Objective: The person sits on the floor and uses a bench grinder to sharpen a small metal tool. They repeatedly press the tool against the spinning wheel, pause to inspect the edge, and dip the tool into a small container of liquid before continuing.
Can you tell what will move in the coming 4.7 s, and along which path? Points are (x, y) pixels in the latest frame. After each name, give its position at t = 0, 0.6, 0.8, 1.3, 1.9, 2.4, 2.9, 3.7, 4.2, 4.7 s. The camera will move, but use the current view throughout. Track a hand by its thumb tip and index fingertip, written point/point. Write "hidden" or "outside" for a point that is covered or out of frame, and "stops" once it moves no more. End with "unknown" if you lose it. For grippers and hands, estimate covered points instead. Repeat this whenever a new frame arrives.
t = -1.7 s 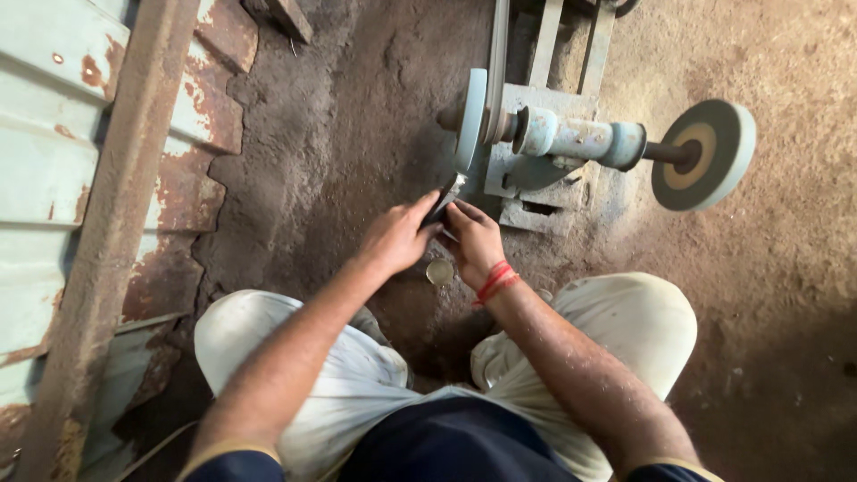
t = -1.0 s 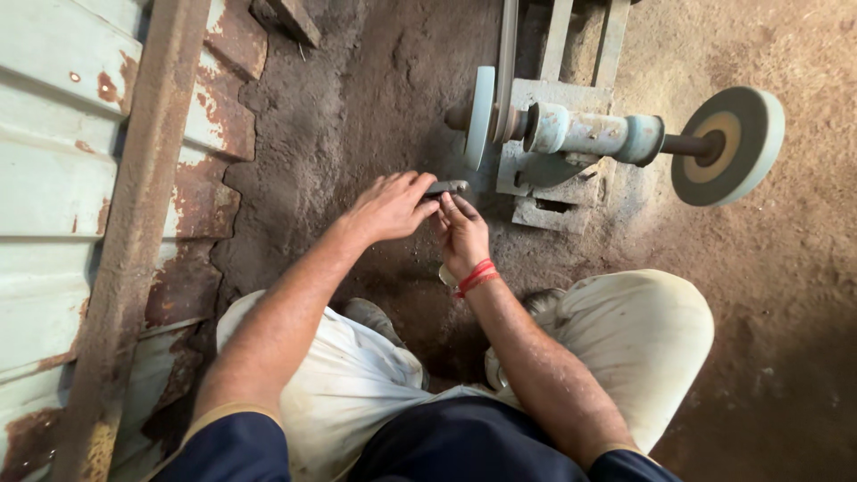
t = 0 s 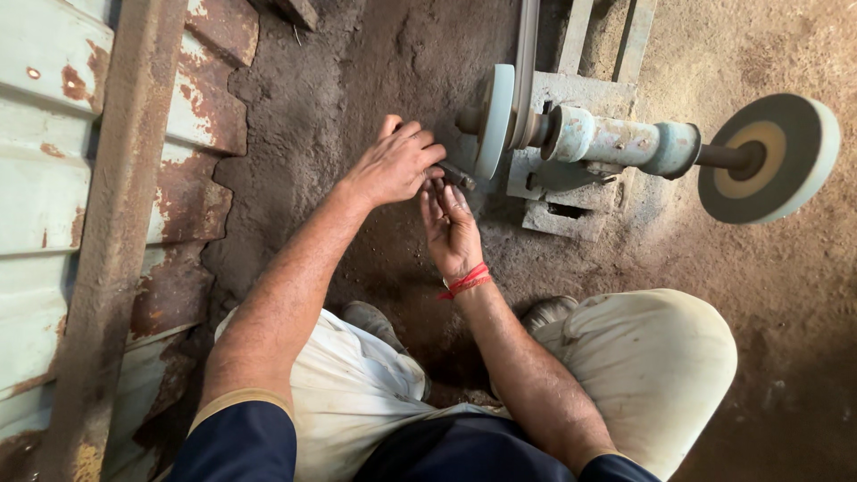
small dark metal tool bit: (449, 171) (452, 169) (451, 170) (452, 168) (459, 190) (472, 195) (477, 194) (476, 193) (478, 191) (484, 190)
left hand: (443, 171)/(436, 160) (445, 173)/(433, 161) (444, 173)/(432, 162) (447, 172)/(433, 161) (448, 202)/(442, 189) (472, 209)/(464, 202) (482, 204)/(472, 201) (481, 201)/(473, 199) (480, 200)/(474, 196) (484, 199)/(482, 195)
right hand: (450, 181)/(444, 168) (446, 182)/(442, 167) (445, 184)/(440, 168) (442, 187)/(440, 165) (464, 190)/(459, 185) (480, 194)/(478, 186) (483, 187)/(482, 183) (482, 185)/(481, 183) (482, 184)/(483, 182) (486, 184)/(492, 178)

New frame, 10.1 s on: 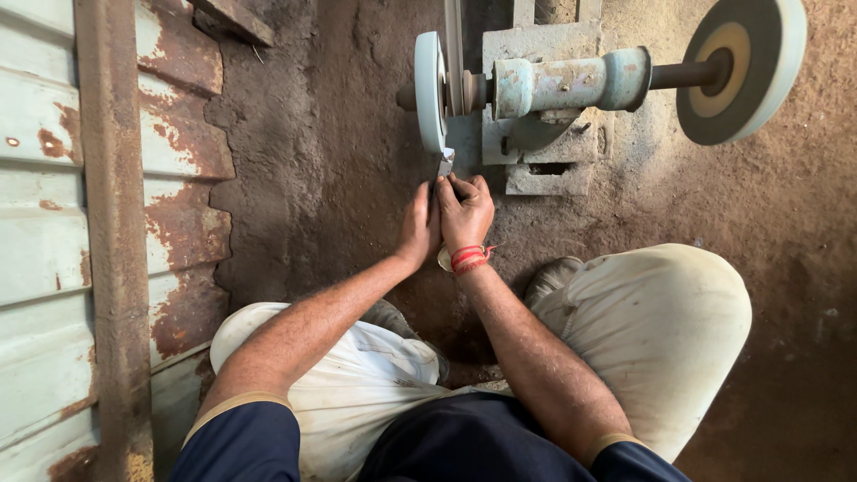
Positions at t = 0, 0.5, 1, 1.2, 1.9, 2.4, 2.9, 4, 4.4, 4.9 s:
small dark metal tool bit: (443, 173) (443, 172) (443, 171) (443, 171) (442, 179) (388, 210) (416, 246) (426, 246) (429, 242) (460, 227)
left hand: (440, 195)/(441, 188) (440, 193)/(442, 188) (440, 192)/(440, 186) (440, 192)/(441, 186) (436, 193)/(432, 180) (406, 244)/(370, 206) (427, 273)/(401, 237) (439, 266)/(410, 233) (432, 259)/(417, 221) (453, 241)/(450, 241)
right hand: (441, 177)/(449, 176) (442, 176)/(449, 174) (440, 175)/(448, 174) (441, 175)/(448, 173) (442, 172)/(442, 167) (401, 205)/(387, 201) (429, 233)/(414, 236) (435, 231)/(420, 231) (429, 236)/(423, 224) (461, 225)/(456, 223)

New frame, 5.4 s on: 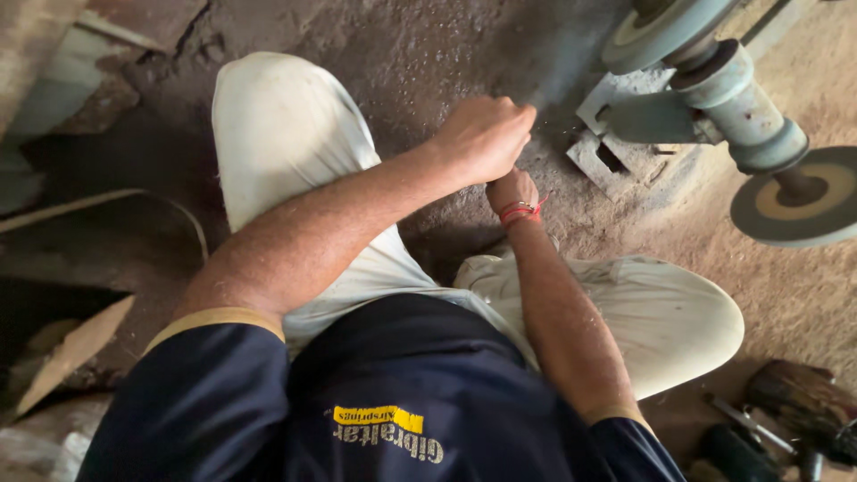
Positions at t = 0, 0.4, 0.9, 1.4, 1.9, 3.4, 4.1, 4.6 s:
small dark metal tool bit: hidden hidden hidden (539, 143) (554, 140) (543, 162) (555, 150) (556, 154)
left hand: (527, 138)/(514, 130) (526, 147)/(512, 144) (518, 150)/(507, 144) (510, 120)/(487, 110) (544, 126)/(542, 121) (552, 105)/(529, 122) (543, 109)/(546, 108) (544, 116)/(546, 112)
right hand: (489, 174)/(492, 172) (474, 167)/(480, 162) (467, 167)/(480, 162) (537, 156)/(552, 157) (543, 148)/(531, 164) (533, 168)/(548, 179) (559, 157)/(528, 168) (553, 160)/(525, 168)

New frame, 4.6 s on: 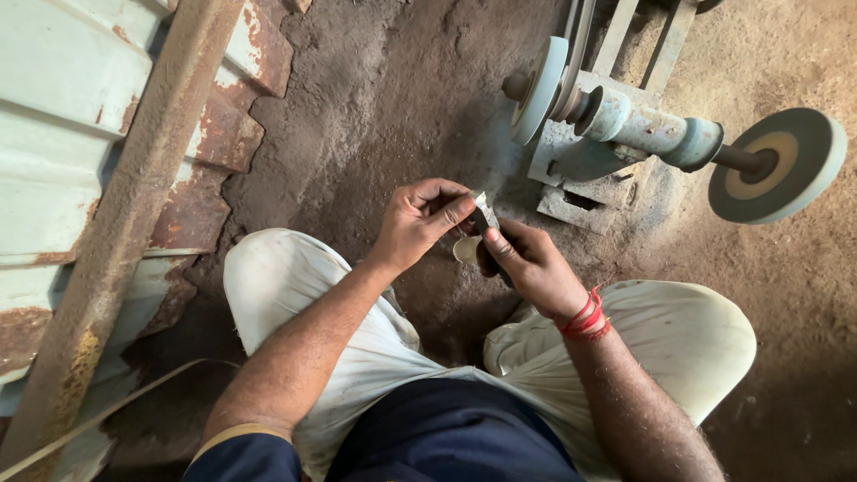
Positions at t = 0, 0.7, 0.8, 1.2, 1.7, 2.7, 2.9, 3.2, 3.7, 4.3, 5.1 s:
small dark metal tool bit: (491, 226) (487, 228) (488, 230) (499, 212) (489, 183) (499, 157) (496, 171) (497, 169) (502, 169) (500, 166) (497, 163)
left hand: (466, 204)/(471, 199) (461, 198)/(473, 210) (466, 199)/(474, 207) (460, 192)/(472, 188) (491, 200)/(486, 164) (480, 173)/(496, 133) (494, 186)/(490, 179) (498, 186)/(499, 178) (502, 183)/(501, 180) (501, 180)/(499, 173) (501, 174)/(498, 169)
right hand: (487, 232)/(475, 245) (475, 240)/(485, 216) (475, 240)/(489, 216) (486, 221)/(493, 211) (502, 184)/(494, 181) (503, 170)/(497, 158) (504, 175)/(499, 171) (509, 170)/(504, 168) (513, 172)/(508, 171) (510, 169)/(504, 168) (510, 165)/(502, 164)

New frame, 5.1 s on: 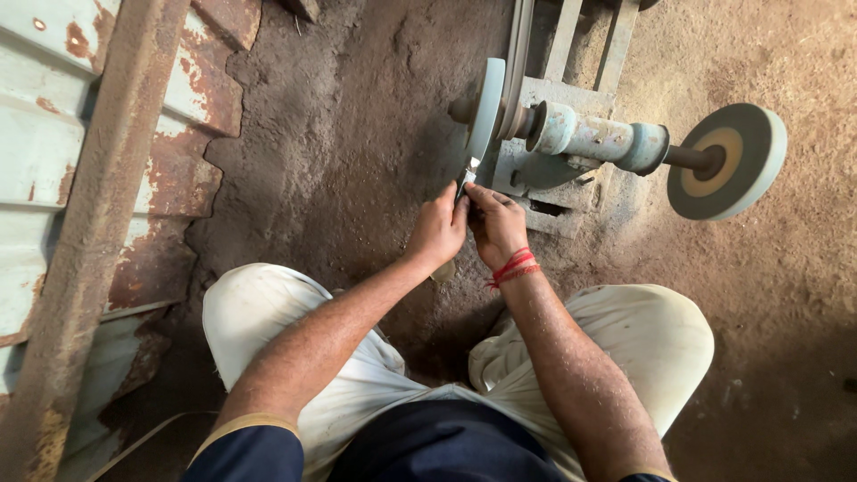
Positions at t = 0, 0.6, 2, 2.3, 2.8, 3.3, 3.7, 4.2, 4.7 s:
left hand: (468, 198)/(465, 192) (463, 201)/(456, 187) (467, 197)/(466, 195) (461, 191)/(458, 190) (435, 200)/(456, 178) (441, 203)/(452, 175) (462, 196)/(454, 205) (468, 198)/(460, 207) (470, 195)/(462, 204)
right hand: (476, 187)/(469, 185) (475, 187)/(470, 186) (477, 185)/(471, 185) (470, 183)/(463, 183) (446, 196)/(461, 196) (447, 197)/(461, 194) (476, 191)/(470, 188) (478, 187)/(473, 187) (479, 185)/(474, 185)

